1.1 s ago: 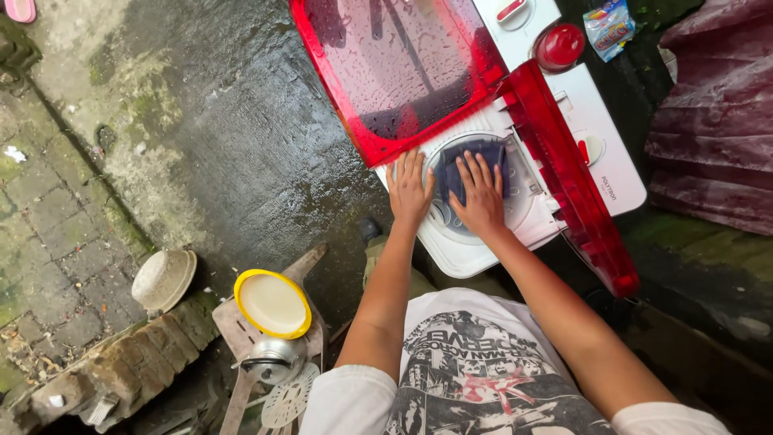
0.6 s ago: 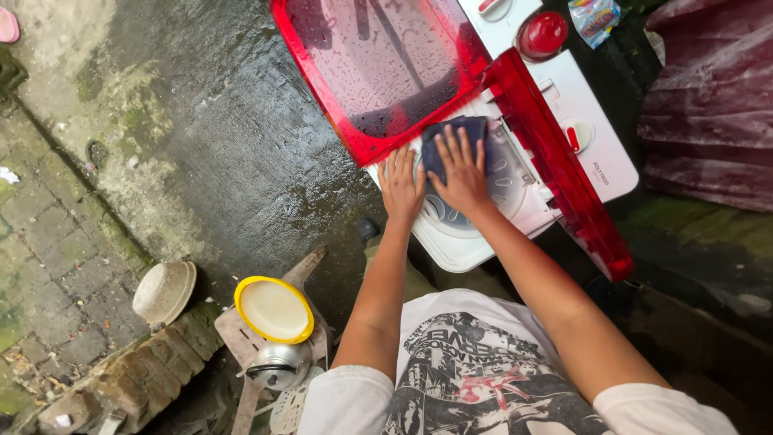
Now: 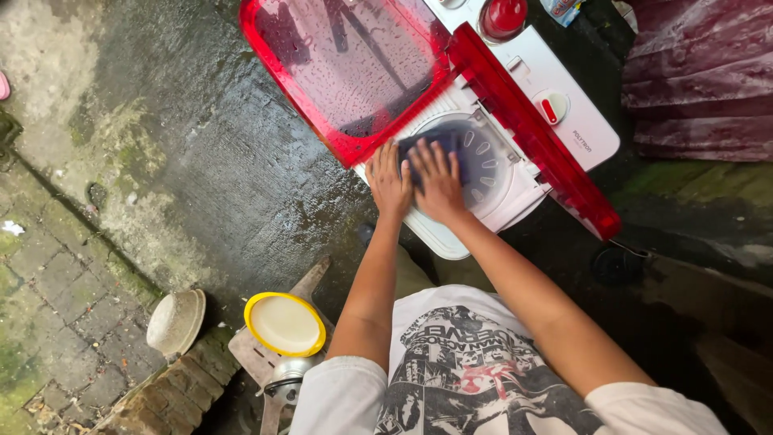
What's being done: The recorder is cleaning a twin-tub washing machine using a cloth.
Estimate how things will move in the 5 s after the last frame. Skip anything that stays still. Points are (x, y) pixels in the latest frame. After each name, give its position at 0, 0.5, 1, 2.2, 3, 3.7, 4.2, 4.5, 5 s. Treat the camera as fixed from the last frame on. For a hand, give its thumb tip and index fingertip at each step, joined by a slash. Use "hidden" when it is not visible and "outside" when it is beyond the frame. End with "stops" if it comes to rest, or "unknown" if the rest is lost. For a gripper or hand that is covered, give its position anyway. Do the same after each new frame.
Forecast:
dark blue cloth: (431, 157) (491, 150) (453, 169) (411, 137) (433, 155) (430, 162) (438, 185) (445, 165) (504, 223)
left hand: (406, 161)/(394, 144) (371, 178)/(373, 159) (365, 182)/(371, 163) (363, 177)/(362, 160) (366, 170)/(368, 154) (359, 181)/(361, 164) (357, 189)/(365, 173) (360, 190)/(369, 175) (415, 194)/(426, 181)
right hand: (414, 186)/(413, 148) (461, 168)/(471, 137) (446, 204)/(428, 180) (397, 167)/(378, 138) (418, 177)/(396, 153) (414, 193)/(396, 163) (419, 215)/(404, 182) (419, 188)/(407, 155) (480, 248)/(486, 210)

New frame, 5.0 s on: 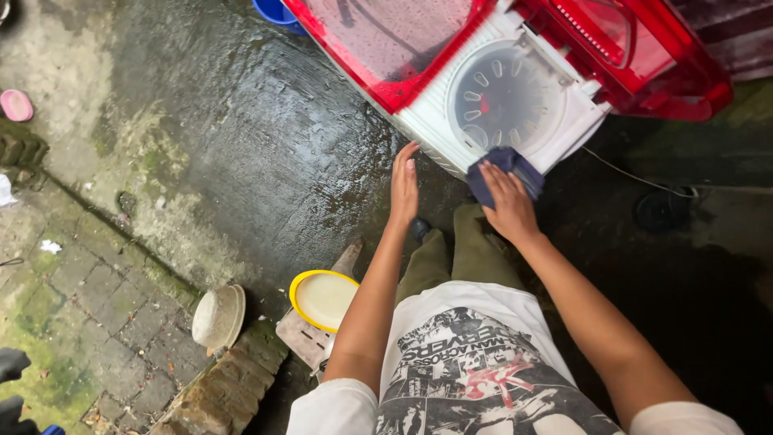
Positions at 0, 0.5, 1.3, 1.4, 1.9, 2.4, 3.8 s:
dark blue cloth: (505, 176) (488, 148) (449, 93) (443, 88) (493, 80) (465, 51) (462, 54)
left hand: (409, 161)/(418, 147) (443, 160)/(448, 147) (445, 145)/(442, 129) (442, 142)/(437, 126) (433, 82)/(413, 70) (429, 84)/(407, 62) (427, 81)/(404, 58)
right hand: (485, 206)/(484, 166) (467, 175)/(462, 137) (436, 125)/(421, 85) (433, 117)/(418, 77) (480, 100)/(469, 68) (449, 75)/(431, 50) (444, 67)/(432, 39)

